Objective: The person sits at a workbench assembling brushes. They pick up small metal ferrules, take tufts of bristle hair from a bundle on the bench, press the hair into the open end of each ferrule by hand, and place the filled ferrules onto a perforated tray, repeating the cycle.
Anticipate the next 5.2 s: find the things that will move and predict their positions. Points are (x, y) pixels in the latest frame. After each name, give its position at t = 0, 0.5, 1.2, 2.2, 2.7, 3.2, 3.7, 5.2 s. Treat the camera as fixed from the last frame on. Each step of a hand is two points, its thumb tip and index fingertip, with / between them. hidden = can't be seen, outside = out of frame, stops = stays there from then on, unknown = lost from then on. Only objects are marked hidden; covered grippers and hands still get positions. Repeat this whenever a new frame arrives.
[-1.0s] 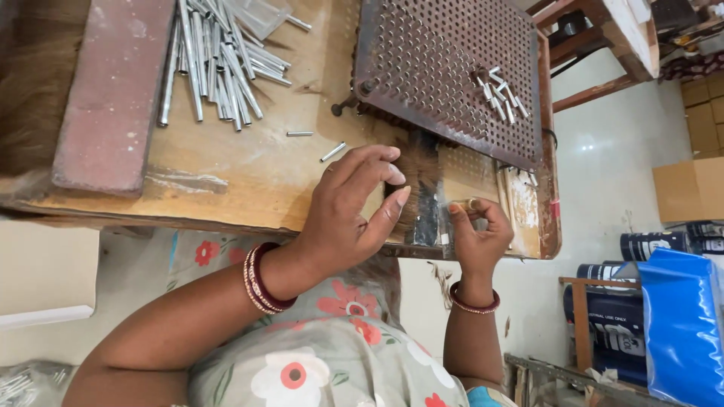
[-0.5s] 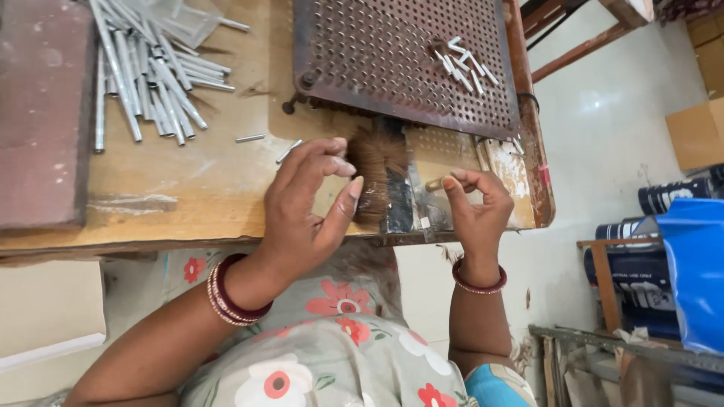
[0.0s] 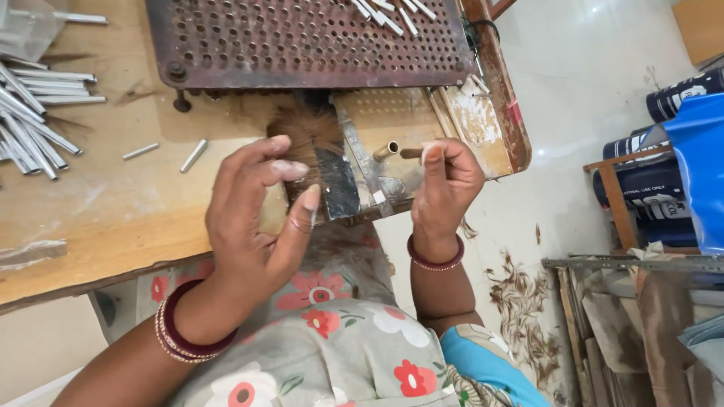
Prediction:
small silver metal ferrule: (193, 155) (193, 155) (193, 155) (340, 225) (341, 233) (339, 243) (326, 243) (268, 189)
tuft of brown bristle hair: (412, 153) hidden hidden (360, 219) (359, 228) (358, 231) (358, 234) (299, 196)
thin wooden stick with metal tip: (442, 118) (442, 118) (442, 118) (442, 118) (442, 118) (442, 118) (442, 118) (350, 213)
left hand: (308, 187)/(294, 168) (380, 196)/(371, 204) (293, 182)/(280, 178) (323, 227)/(324, 211) (327, 230)/(326, 218) (324, 244)/(324, 227) (320, 245)/(318, 230) (270, 191)/(275, 185)
right hand: (432, 151)/(427, 151) (412, 205)/(407, 195) (402, 227)/(405, 211) (390, 219)/(377, 209) (374, 227)/(369, 214) (350, 251)/(364, 234) (365, 250)/(373, 204) (379, 229)/(389, 223)

